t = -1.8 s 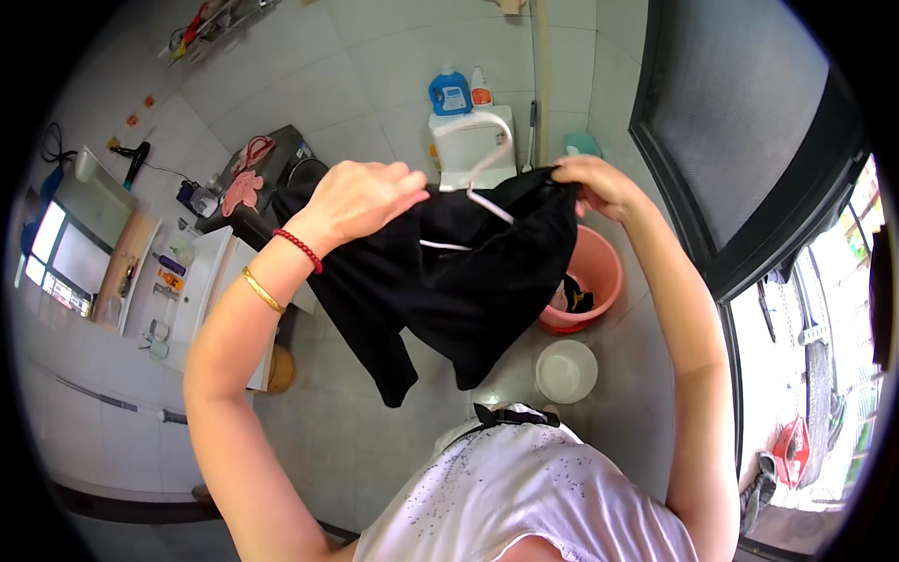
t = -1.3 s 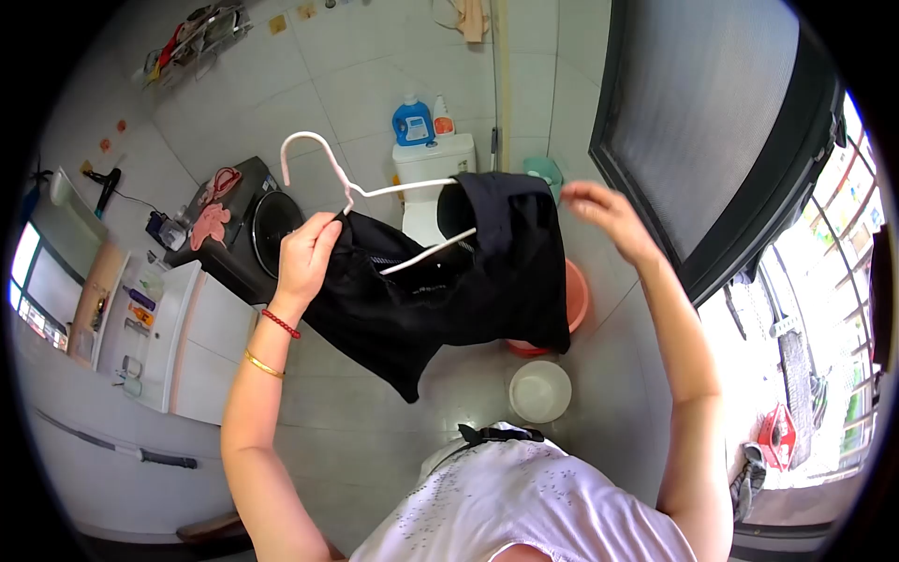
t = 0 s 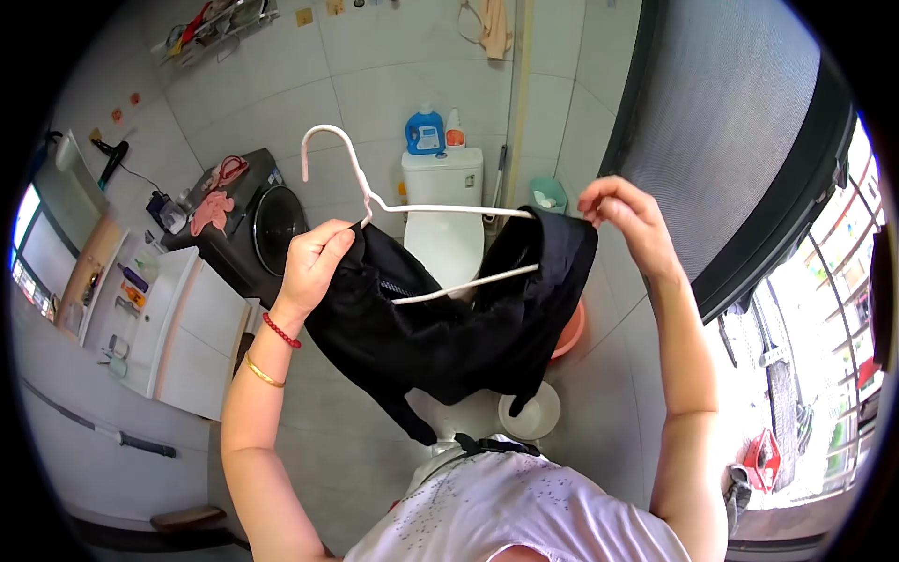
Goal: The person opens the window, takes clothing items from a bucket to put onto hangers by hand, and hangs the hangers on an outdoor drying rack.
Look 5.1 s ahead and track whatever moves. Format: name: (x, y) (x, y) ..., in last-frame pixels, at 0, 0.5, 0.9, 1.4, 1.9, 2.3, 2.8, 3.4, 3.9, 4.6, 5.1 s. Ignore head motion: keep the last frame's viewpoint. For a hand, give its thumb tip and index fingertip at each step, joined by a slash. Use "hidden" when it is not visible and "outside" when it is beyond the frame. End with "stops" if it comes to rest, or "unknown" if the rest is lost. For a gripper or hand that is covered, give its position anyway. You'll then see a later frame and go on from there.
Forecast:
black trousers: (449, 330) (467, 324) (506, 252) (600, 162) (674, 112) (834, 289) hidden hidden hidden (868, 248) (861, 248)
plain white plastic hanger: (379, 222) (436, 219) (525, 106) hidden hidden hidden hidden hidden hidden hidden hidden
left hand: (350, 233)/(354, 236) (352, 202)/(354, 212) (345, 245)/(351, 225) (473, 343)/(466, 294) (478, 215)/(480, 201) (623, 318)/(635, 294) (766, 405)/(771, 405) (836, 344)/(843, 347) (809, 336)/(821, 312) (763, 304)/(770, 300) (765, 300)/(772, 296)
right hand: (600, 205)/(582, 201) (570, 257)/(563, 248) (641, 198)/(625, 190) unknown

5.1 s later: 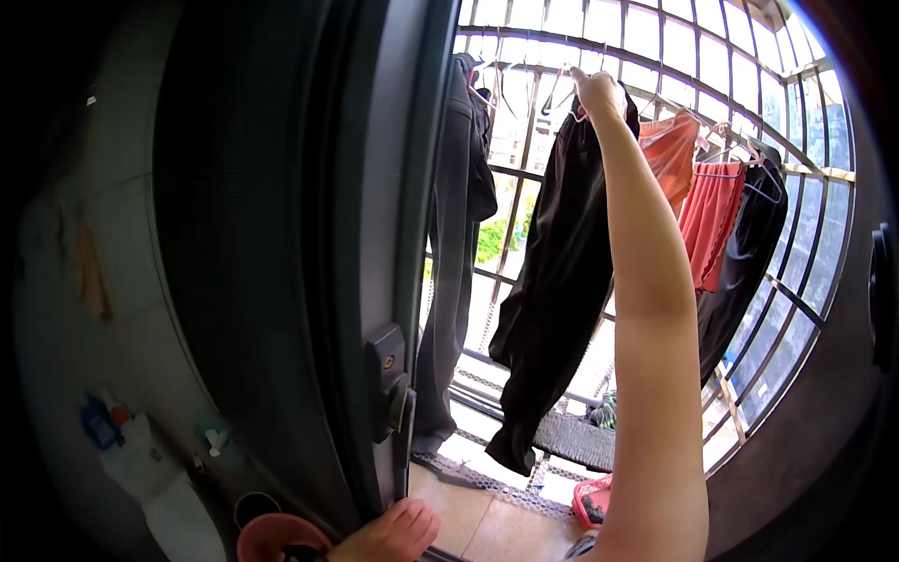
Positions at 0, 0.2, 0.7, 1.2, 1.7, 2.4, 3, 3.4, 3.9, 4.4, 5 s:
white hanger with blue tips: (569, 98) (563, 82) (608, 132) (549, 413) outside outside outside outside outside outside (100, 500)
black polo shirt with yellow trim: (310, 560) (310, 560) (310, 560) (310, 560) (310, 560) (310, 560) (300, 552) (295, 559) (212, 525) (190, 560) hidden
left hand: (428, 533)/(434, 520) (425, 535)/(431, 520) (425, 530)/(429, 518) (273, 558)/(272, 555) outside (295, 558)/(286, 558) (314, 557)/(309, 551) (320, 554)/(316, 553) (199, 521)/(200, 515) (149, 508)/(155, 500) unknown
right hand: (572, 68)/(588, 84) (567, 70)/(565, 86) (622, 147)/(608, 141) (562, 456)/(547, 448) outside/(490, 547) outside outside outside outside outside outside

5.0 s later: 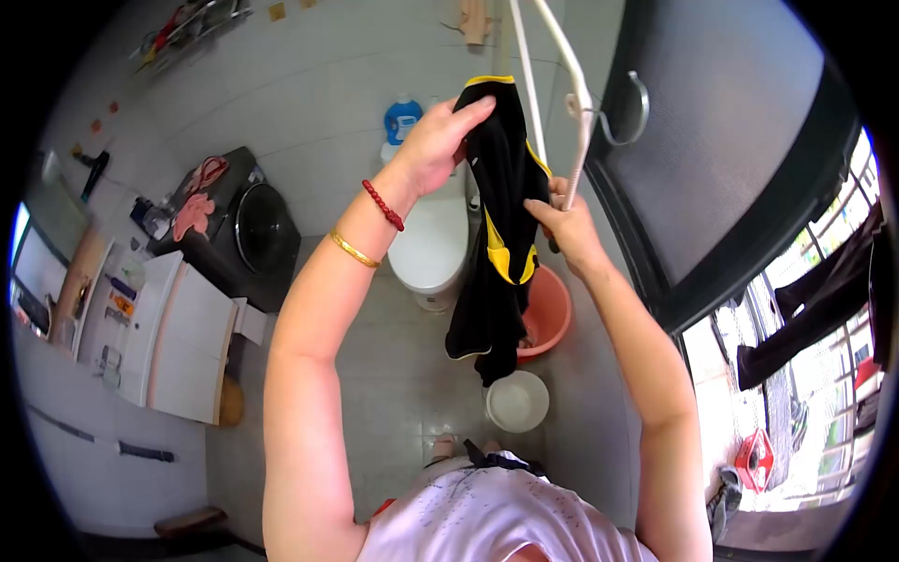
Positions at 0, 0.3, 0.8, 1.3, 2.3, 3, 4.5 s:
white hanger with blue tips: (559, 91) (539, 27) (531, 21) (601, 128) (515, 250) (500, 353) (513, 276)
black polo shirt with yellow trim: (499, 232) (463, 259) (465, 263) (480, 308) (443, 340) (408, 327) (436, 317)
left hand: (493, 105)/(503, 108) (415, 212)/(402, 199) (407, 266)/(412, 255) (425, 280)/(426, 273) (403, 261)/(417, 268) (415, 261)/(405, 277) (477, 260)/(460, 244)
right hand: (537, 201)/(546, 191) (513, 134)/(515, 124) (500, 132)/(501, 120) (575, 216)/(576, 213) (539, 323)/(540, 325) (547, 421)/(527, 405) (543, 322)/(541, 324)

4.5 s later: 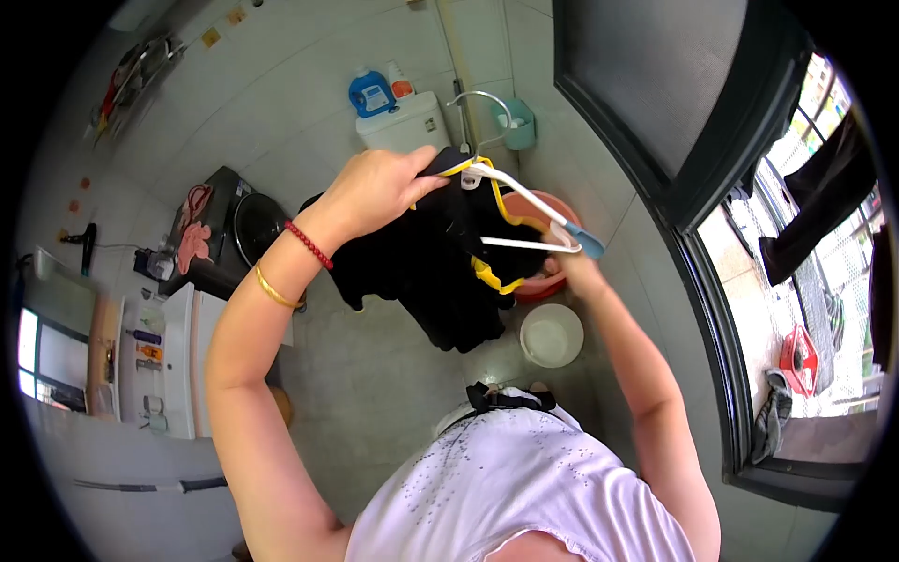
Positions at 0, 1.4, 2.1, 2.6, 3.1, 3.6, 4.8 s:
white hanger with blue tips: (492, 197) (339, 189) (359, 186) (426, 165) (546, 154) (726, 56) hidden
black polo shirt with yellow trim: (428, 260) (412, 239) (432, 247) (452, 241) (519, 242) (662, 234) hidden
left hand: (439, 184)/(418, 174) (317, 209)/(310, 199) (338, 201)/(332, 188) (339, 205)/(345, 190) (375, 199)/(377, 191) (488, 258)/(486, 215) (770, 314)/(772, 311)
right hand: (543, 241)/(542, 244) (531, 198)/(523, 171) (580, 209)/(571, 158) (563, 204)/(576, 198) (672, 227)/(684, 226) (858, 318)/(851, 297) unknown

